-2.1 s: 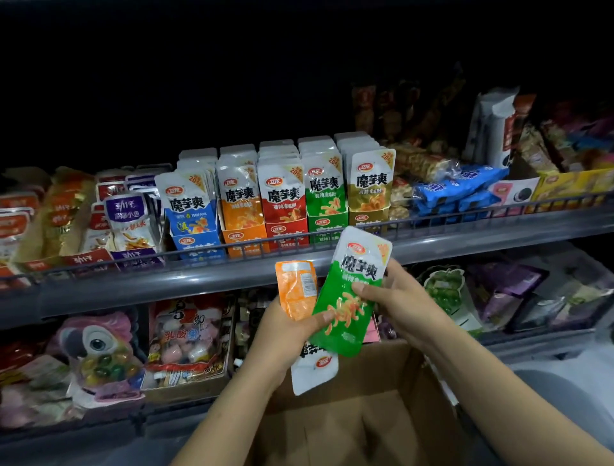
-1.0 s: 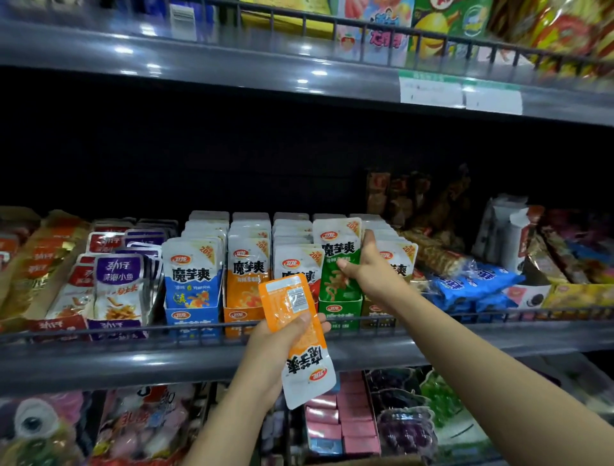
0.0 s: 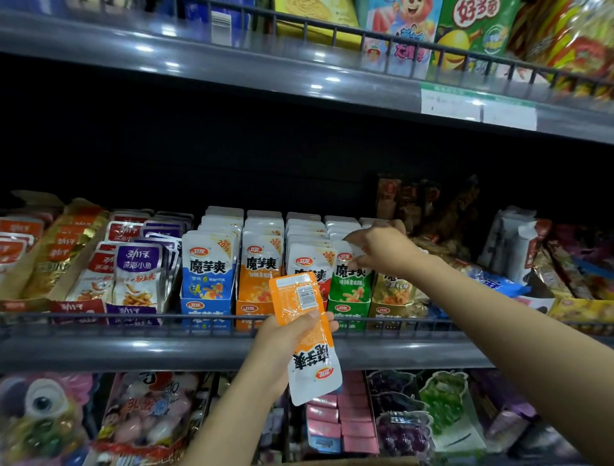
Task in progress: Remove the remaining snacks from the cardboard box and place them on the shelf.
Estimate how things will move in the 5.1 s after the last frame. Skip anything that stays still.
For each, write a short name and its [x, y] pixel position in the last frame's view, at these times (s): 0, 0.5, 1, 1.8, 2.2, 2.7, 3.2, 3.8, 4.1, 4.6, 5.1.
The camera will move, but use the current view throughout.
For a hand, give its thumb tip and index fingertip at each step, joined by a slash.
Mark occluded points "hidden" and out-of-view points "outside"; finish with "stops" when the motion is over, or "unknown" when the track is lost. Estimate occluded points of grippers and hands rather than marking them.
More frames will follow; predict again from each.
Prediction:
orange konjac snack packet: [305, 337] [304, 342] [290, 356] [258, 287] [256, 237] [258, 269] [265, 268] stops
left hand: [321, 313]/[325, 303] [312, 308]/[321, 304] [301, 307]/[308, 310] [249, 308]/[228, 257] [240, 296]/[222, 257] [253, 313]/[242, 272] [204, 253]/[187, 213] [214, 278]/[229, 220] [214, 288]/[236, 227] [223, 273]/[232, 201] [234, 258]/[234, 209]
right hand: [344, 261]/[341, 233] [343, 246]/[340, 228] [312, 285]/[305, 298] [273, 257]/[303, 214] [258, 211]/[267, 188] [265, 238]/[261, 222] [212, 263]/[228, 234] [226, 327]/[223, 302] [229, 335]/[228, 299] [230, 333]/[228, 301] [233, 331]/[229, 297]

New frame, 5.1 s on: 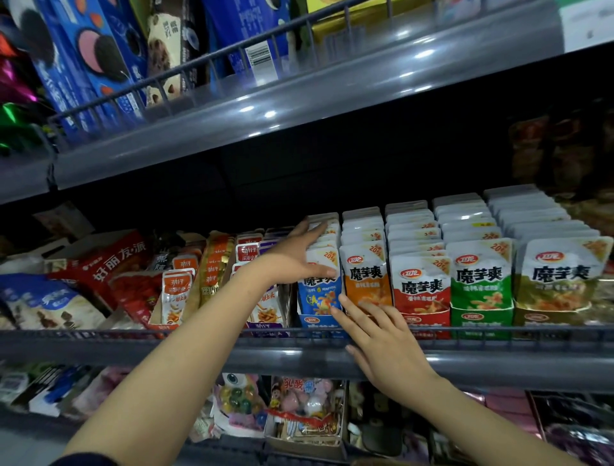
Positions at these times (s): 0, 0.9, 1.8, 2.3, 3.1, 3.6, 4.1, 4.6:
left hand: [336, 271]/[328, 218] [374, 288]/[370, 225] [377, 278]/[379, 209] [378, 260]/[375, 212] [430, 300]/[424, 223] [435, 291]/[428, 222] [446, 265]/[443, 210] [448, 267]/[439, 215]
right hand: [349, 344]/[340, 308] [406, 367]/[391, 310] [404, 353]/[395, 309] [413, 348]/[406, 308] [452, 351]/[438, 313] [445, 343]/[437, 312] [446, 347]/[434, 312] [467, 339]/[454, 305]

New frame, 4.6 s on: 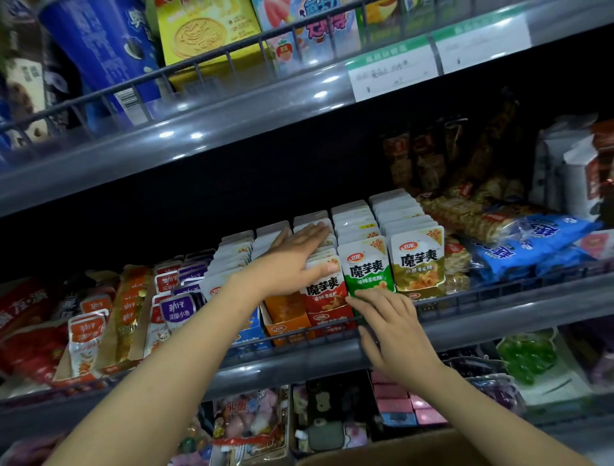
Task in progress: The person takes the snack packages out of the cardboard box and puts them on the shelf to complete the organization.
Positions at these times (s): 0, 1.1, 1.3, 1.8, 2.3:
left hand: [338, 266]/[330, 223] [376, 278]/[369, 219] [381, 274]/[372, 204] [403, 245]/[386, 193] [408, 249]/[385, 205]
right hand: [362, 325]/[351, 298] [395, 322]/[383, 290] [394, 322]/[382, 290] [423, 270]/[430, 234] [419, 224]/[414, 205]

